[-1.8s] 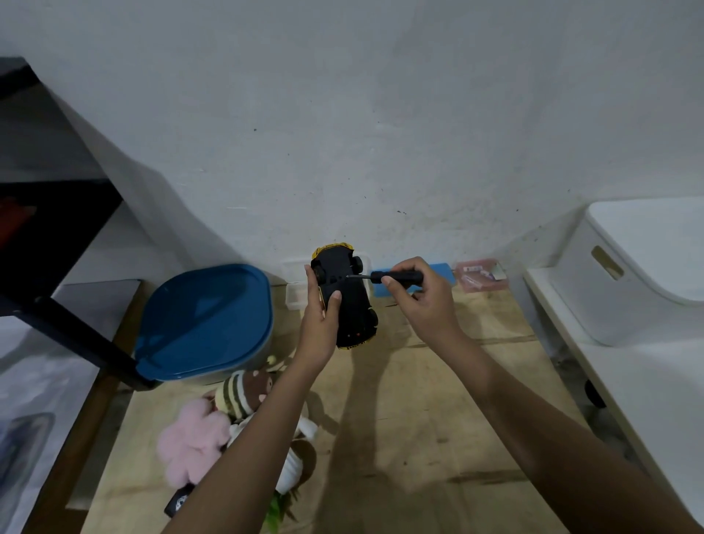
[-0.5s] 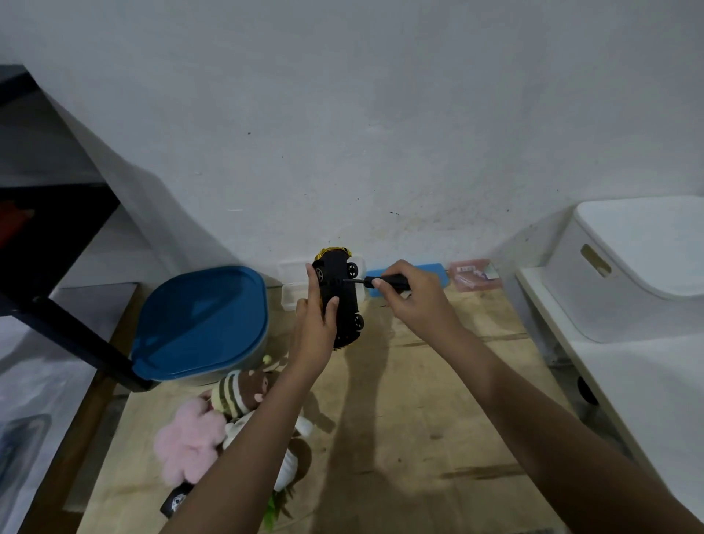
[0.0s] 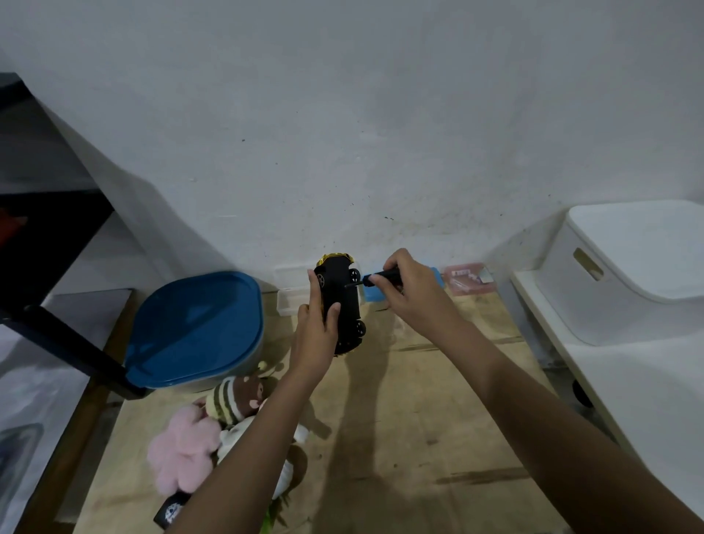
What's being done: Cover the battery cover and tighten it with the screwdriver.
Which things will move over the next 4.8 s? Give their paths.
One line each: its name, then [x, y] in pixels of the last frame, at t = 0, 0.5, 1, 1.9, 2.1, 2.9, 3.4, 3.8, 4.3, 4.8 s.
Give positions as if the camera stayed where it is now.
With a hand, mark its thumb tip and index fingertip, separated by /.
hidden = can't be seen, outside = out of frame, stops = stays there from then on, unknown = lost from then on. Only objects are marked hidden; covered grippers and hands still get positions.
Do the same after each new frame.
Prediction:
gold toy car: [340, 303] [338, 295] [336, 294] [341, 293] [342, 294] [343, 291] [338, 288] [340, 292] [348, 290] [361, 286]
black-handled screwdriver: [376, 280] [374, 272] [372, 272] [378, 268] [378, 267] [378, 262] [372, 262] [368, 259] [374, 255] [390, 254]
left hand: [338, 297]/[311, 264] [337, 290]/[308, 256] [333, 287]/[303, 254] [339, 286]/[308, 254] [339, 286]/[309, 254] [339, 284]/[314, 252] [335, 280]/[307, 248] [336, 285]/[311, 255] [343, 281]/[317, 250] [357, 277]/[332, 247]
right hand: [374, 274]/[387, 271] [373, 259]/[386, 264] [362, 265]/[379, 261] [371, 257]/[389, 258] [372, 259]/[386, 254] [367, 256]/[384, 254] [367, 254]/[379, 248] [367, 257]/[374, 248] [373, 256]/[369, 247] [392, 254]/[393, 251]

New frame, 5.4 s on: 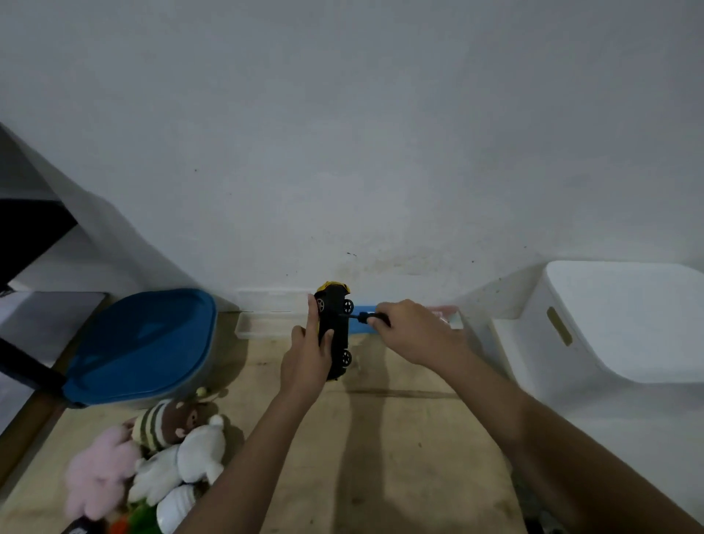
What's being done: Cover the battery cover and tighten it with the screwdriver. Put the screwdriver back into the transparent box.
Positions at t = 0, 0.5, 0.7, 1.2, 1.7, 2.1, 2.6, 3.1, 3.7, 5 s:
gold toy car: [334, 329] [340, 357] [342, 359] [358, 380] [374, 380] [401, 373] [407, 386] stops
black-handled screwdriver: [368, 317] [379, 364] [392, 359] [451, 369] [451, 378] [470, 374] [422, 309] [287, 322] stops
left hand: [329, 327]/[310, 293] [336, 358]/[314, 325] [339, 361]/[322, 328] [364, 385]/[336, 364] [394, 389]/[364, 361] [424, 380]/[394, 352] [377, 376]/[366, 350] [263, 330]/[236, 321] [268, 329]/[247, 313] [93, 394]/[56, 381]
right hand: [370, 311]/[378, 317] [386, 365]/[379, 376] [401, 360]/[389, 373] [459, 372]/[449, 381] [459, 381]/[450, 390] [478, 379]/[469, 386] [430, 316]/[422, 320] [295, 325]/[295, 320] [299, 311]/[297, 297] [156, 352]/[147, 350]

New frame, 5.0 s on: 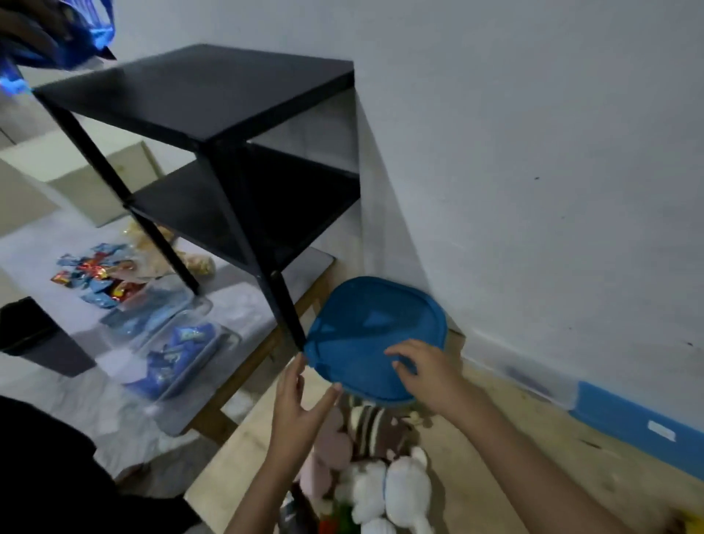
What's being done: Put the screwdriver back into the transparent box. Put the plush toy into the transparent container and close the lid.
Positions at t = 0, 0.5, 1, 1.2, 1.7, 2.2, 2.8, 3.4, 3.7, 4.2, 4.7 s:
blue container lid: [376, 336] [376, 336] [378, 337] [379, 337] [392, 324] [515, 402] [547, 512] [556, 516] stops
pink flower plush: [327, 449] [327, 449] [327, 449] [327, 449] [327, 449] [327, 449] [327, 449] [337, 447] [338, 447] [343, 448] [356, 357]
striped brown bee plush: [377, 429] [377, 429] [377, 429] [377, 429] [377, 429] [377, 429] [377, 429] [374, 425] [377, 425] [412, 438] [426, 351]
white animal plush: [388, 490] [388, 490] [388, 490] [388, 490] [388, 490] [388, 490] [388, 490] [380, 489] [384, 489] [423, 499] [431, 413]
left hand: [341, 382]/[313, 349] [339, 397]/[325, 345] [331, 379]/[323, 338] [330, 379]/[323, 340] [337, 383]/[326, 342] [346, 388]/[322, 336] [333, 389]/[308, 348] [338, 456]/[336, 408] [338, 454]/[342, 405] [342, 454]/[338, 403] [358, 359]/[350, 314]
right hand: [395, 360]/[384, 350] [359, 387]/[353, 366] [310, 357]/[327, 349] [315, 356]/[326, 352] [342, 337]/[346, 326] [429, 458]/[434, 442] [445, 504]/[458, 475] [357, 498]/[360, 407] [366, 504]/[363, 407] [398, 506]/[404, 418] [411, 420]/[425, 334]

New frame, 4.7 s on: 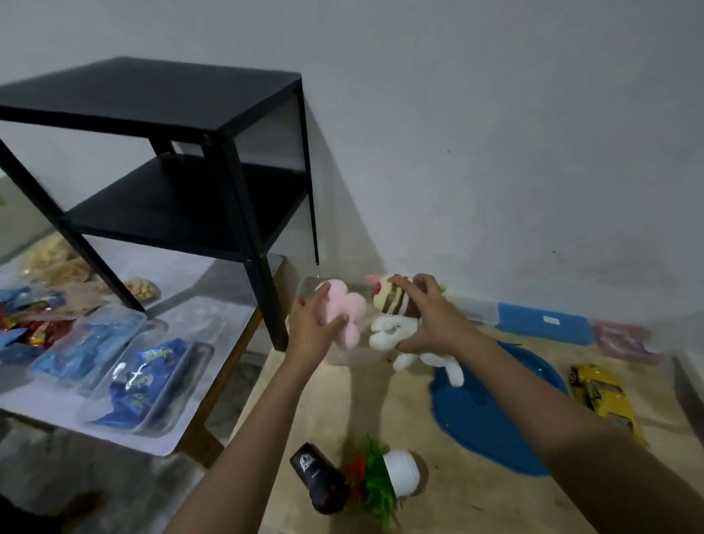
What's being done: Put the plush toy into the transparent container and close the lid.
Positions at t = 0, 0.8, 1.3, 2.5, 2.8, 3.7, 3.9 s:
pink flower plush: [342, 313] [321, 310] [318, 316] [321, 323] stops
striped brown bee plush: [395, 295] [362, 308] stops
white animal plush: [409, 340] [365, 342] [364, 333] stops
black remote control: [320, 478] [320, 478] [320, 478] [344, 431] [326, 319] [338, 297] [336, 297]
small artificial plant in white pot: [385, 477] [385, 477] [385, 477] [440, 393] [425, 313] [379, 282] [372, 288]
left hand: [345, 312]/[328, 280] [330, 322]/[320, 299] [320, 345]/[327, 314] [343, 457]/[341, 427] [343, 339]/[329, 315] [322, 299]/[329, 277] [324, 296]/[325, 283]
right hand: [399, 344]/[394, 278] [356, 341]/[361, 301] [374, 333]/[365, 312] [438, 429]/[445, 387] [418, 341]/[431, 311] [367, 287]/[385, 279] [367, 294]/[390, 279]

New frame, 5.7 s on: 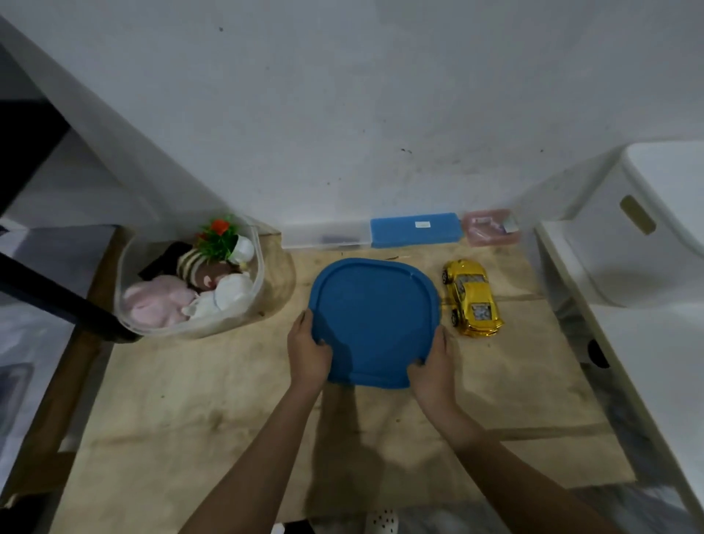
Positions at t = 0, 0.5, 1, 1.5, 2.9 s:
blue container lid: [374, 323] [236, 260] [189, 270] [184, 266] [196, 266]
left hand: [315, 343]/[306, 308] [169, 310]/[147, 269] [143, 324]/[118, 285] [139, 320]/[115, 281] [154, 280]/[126, 257]
right hand: [413, 362]/[429, 322] [299, 285]/[293, 242] [245, 271]/[254, 248] [241, 262]/[247, 239] [256, 273]/[262, 235]

